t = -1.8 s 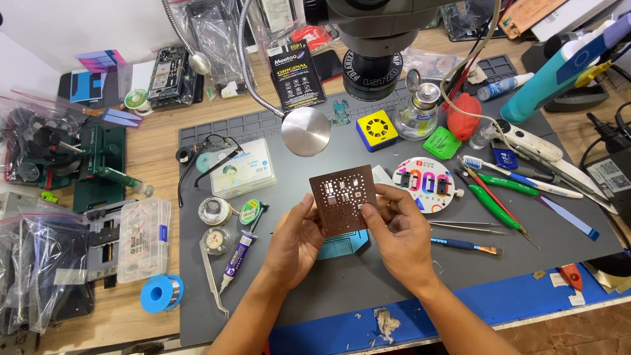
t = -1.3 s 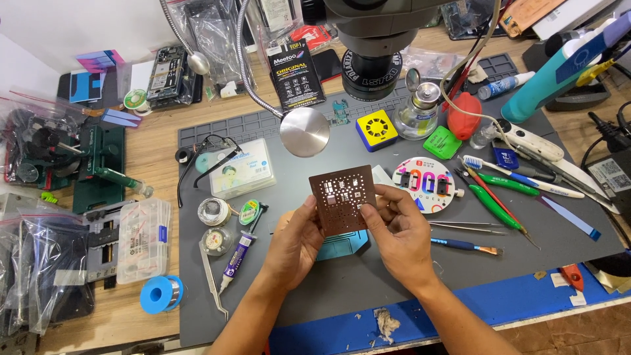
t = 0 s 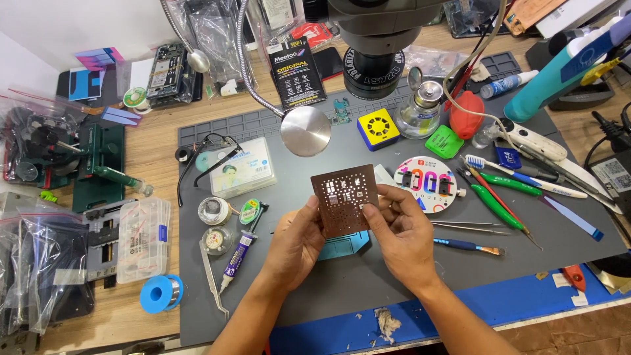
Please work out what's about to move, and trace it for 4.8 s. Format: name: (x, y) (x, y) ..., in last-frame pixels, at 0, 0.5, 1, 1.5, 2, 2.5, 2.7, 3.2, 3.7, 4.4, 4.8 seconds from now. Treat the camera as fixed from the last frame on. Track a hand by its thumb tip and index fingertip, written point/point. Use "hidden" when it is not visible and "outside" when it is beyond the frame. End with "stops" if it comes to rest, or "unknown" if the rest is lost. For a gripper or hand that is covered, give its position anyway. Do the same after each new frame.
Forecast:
perforated metal reballing stencil: (346, 201) (346, 201) (345, 202) (346, 201) (346, 201) (362, 192) (397, 175) (367, 193) (383, 189) (352, 203) (377, 190)
right hand: (370, 210)/(375, 187) (369, 209)/(374, 187) (368, 210)/(373, 186) (370, 210)/(374, 186) (370, 209)/(374, 186) (383, 201)/(389, 181) (414, 189)/(419, 171) (390, 201)/(397, 182) (403, 198)/(411, 180) (372, 209)/(378, 187) (399, 200)/(405, 181)

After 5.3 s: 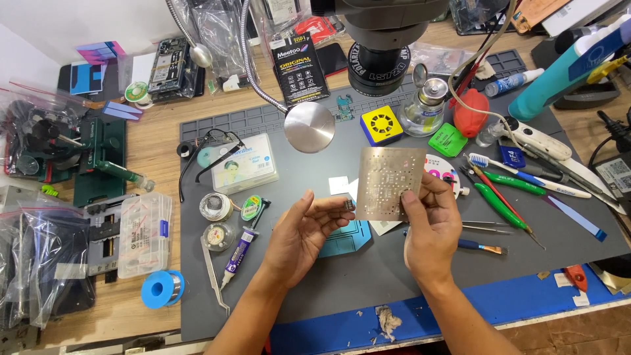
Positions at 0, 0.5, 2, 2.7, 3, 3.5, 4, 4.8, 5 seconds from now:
perforated metal reballing stencil: (389, 184) (356, 198) (351, 199) stops
left hand: (304, 194)/(345, 199) (306, 192)/(345, 199) (336, 204)/(351, 197) stops
right hand: (409, 192)/(417, 174) (378, 205)/(383, 184) (374, 205)/(379, 184) stops

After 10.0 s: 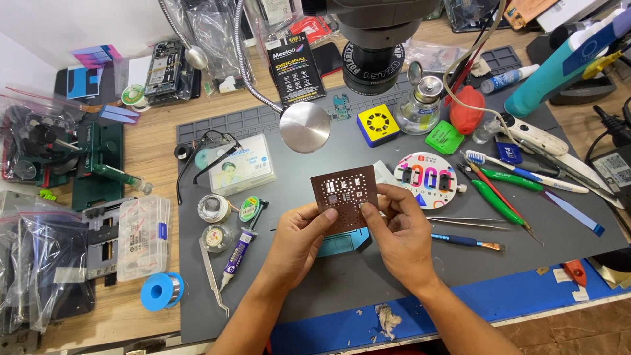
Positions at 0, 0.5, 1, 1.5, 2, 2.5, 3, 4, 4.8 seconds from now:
left hand: (336, 207)/(346, 199) (337, 206)/(348, 199) (335, 206)/(346, 199) (337, 207)/(347, 200) (340, 209)/(346, 201) (343, 209)/(343, 203) (345, 214)/(343, 208) (342, 220)/(328, 179) (303, 208)/(321, 176)
right hand: (369, 207)/(375, 187) (368, 207)/(375, 187) (368, 209)/(375, 187) (369, 207)/(375, 186) (366, 210)/(375, 190) (358, 216)/(370, 200) (351, 222)/(366, 183) (347, 223)/(356, 187) (352, 208)/(355, 209)

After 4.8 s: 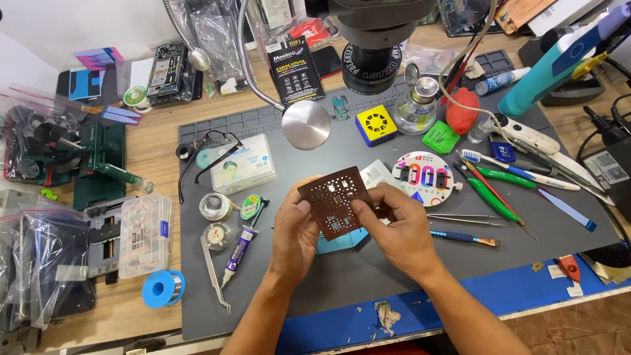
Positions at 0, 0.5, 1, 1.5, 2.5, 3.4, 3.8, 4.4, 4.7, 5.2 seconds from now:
perforated metal reballing stencil: (337, 202) (336, 202) (332, 203) (340, 203) (339, 191) (339, 176) (341, 176) (340, 176) (341, 177) (339, 196)
left hand: (304, 203)/(322, 173) (336, 212)/(332, 190) (338, 213)/(323, 176) (344, 212)/(317, 187) (347, 198)/(341, 193) (324, 160)/(339, 168) (338, 171)/(345, 174) (339, 168)/(348, 177) (341, 168)/(349, 175) (339, 209)/(342, 199)
right hand: (352, 203)/(355, 205) (355, 203)/(359, 208) (346, 207)/(348, 202) (350, 213)/(362, 178) (354, 201)/(341, 154) (353, 167)/(358, 166) (357, 170)/(359, 166) (355, 172)/(351, 162) (353, 169)/(350, 157) (365, 200)/(368, 200)

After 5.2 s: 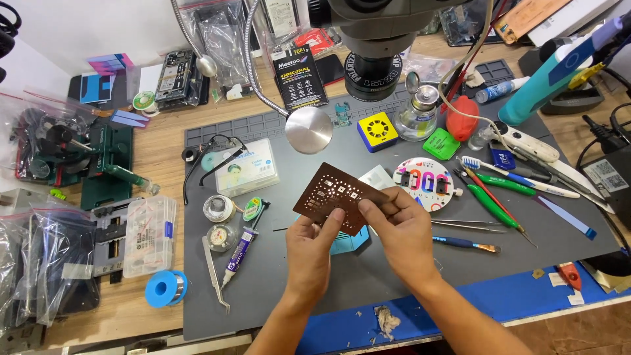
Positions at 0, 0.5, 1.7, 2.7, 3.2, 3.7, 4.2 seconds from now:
left hand: (340, 211)/(343, 202) (332, 213)/(342, 203) (327, 213)/(345, 205) (328, 215)/(342, 204) stops
right hand: (365, 204)/(369, 204) (362, 211)/(364, 210) stops

